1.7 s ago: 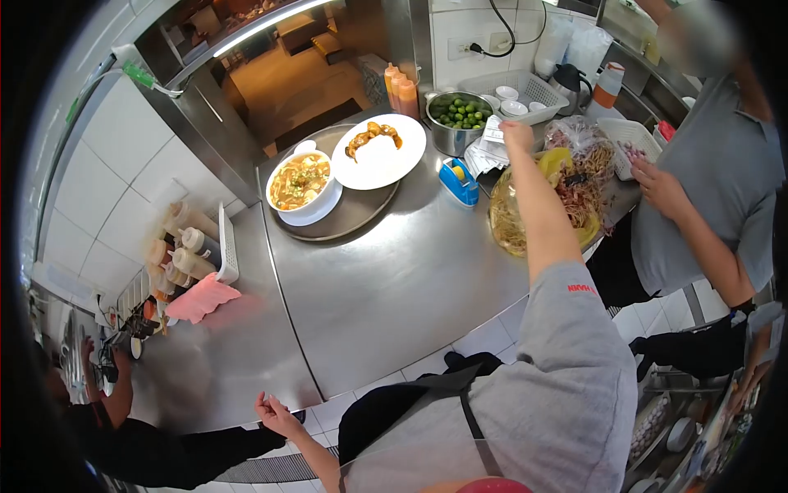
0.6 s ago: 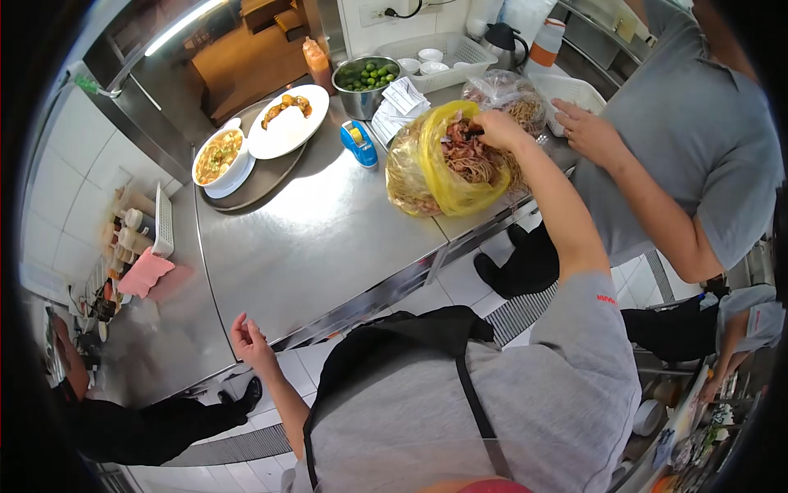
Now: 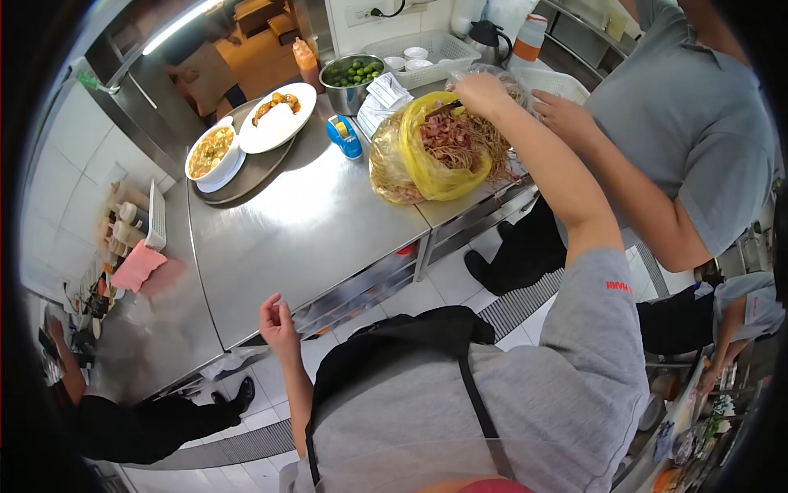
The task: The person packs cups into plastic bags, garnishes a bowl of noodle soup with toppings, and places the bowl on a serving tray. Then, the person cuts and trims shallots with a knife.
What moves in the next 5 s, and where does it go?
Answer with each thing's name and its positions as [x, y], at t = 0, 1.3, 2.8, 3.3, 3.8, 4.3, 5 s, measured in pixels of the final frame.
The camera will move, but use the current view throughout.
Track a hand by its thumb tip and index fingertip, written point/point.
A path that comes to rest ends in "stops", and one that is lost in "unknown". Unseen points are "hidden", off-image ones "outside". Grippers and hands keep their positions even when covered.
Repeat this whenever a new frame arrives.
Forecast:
black-handled knife: [448, 107] [520, 125] [469, 142] [471, 128] [470, 128] [475, 121] [473, 116]
small shallot: hidden hidden [446, 127] [447, 115] [442, 111] [451, 108] [442, 110]
left hand: [283, 300]/[279, 294] [458, 122]/[462, 114] [445, 130]/[438, 120] [450, 117]/[440, 109] [438, 112]/[429, 105] [452, 113]/[445, 103] [443, 112]/[435, 106]
right hand: [470, 96]/[468, 95] [516, 131]/[512, 133] [458, 124]/[447, 125] [463, 113]/[452, 114] [466, 113]/[443, 112] [467, 107]/[453, 107] [469, 102]/[460, 103]

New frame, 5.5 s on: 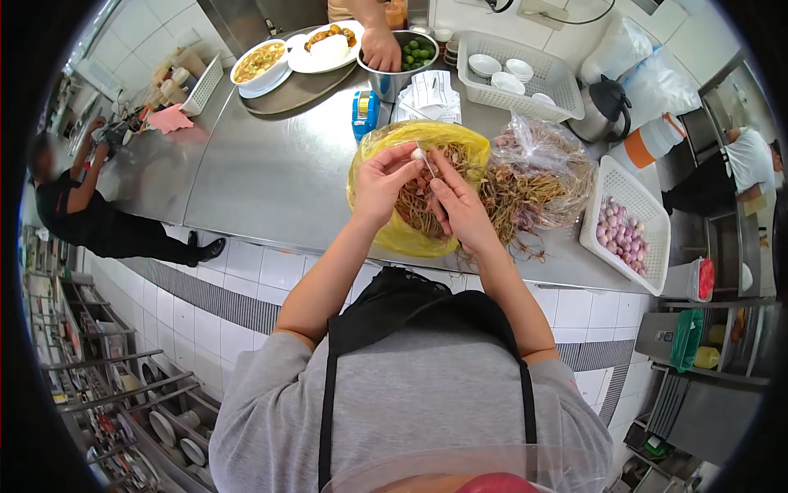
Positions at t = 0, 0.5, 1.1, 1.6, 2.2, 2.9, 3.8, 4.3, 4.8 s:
black-handled knife: [437, 187] [443, 185] [444, 183] [436, 196] [445, 190] [433, 187] [456, 182] [443, 182] [433, 183]
small shallot: [417, 154] [420, 156] [414, 156] [417, 156] [408, 155] [415, 155] [387, 146] [398, 152] [416, 157]
left hand: [416, 160]/[415, 143] [417, 159]/[419, 142] [408, 153]/[415, 137] [408, 155]/[409, 143] [401, 154]/[409, 140] [411, 158]/[413, 141] [379, 147]/[379, 129] [389, 148]/[393, 137] [409, 159]/[411, 142]
right hand: [435, 178]/[433, 150] [438, 176]/[432, 152] [442, 172]/[437, 150] [437, 177]/[433, 152] [444, 174]/[441, 151] [431, 176]/[427, 149] [454, 175]/[449, 153] [438, 172]/[434, 160] [429, 180]/[427, 150]

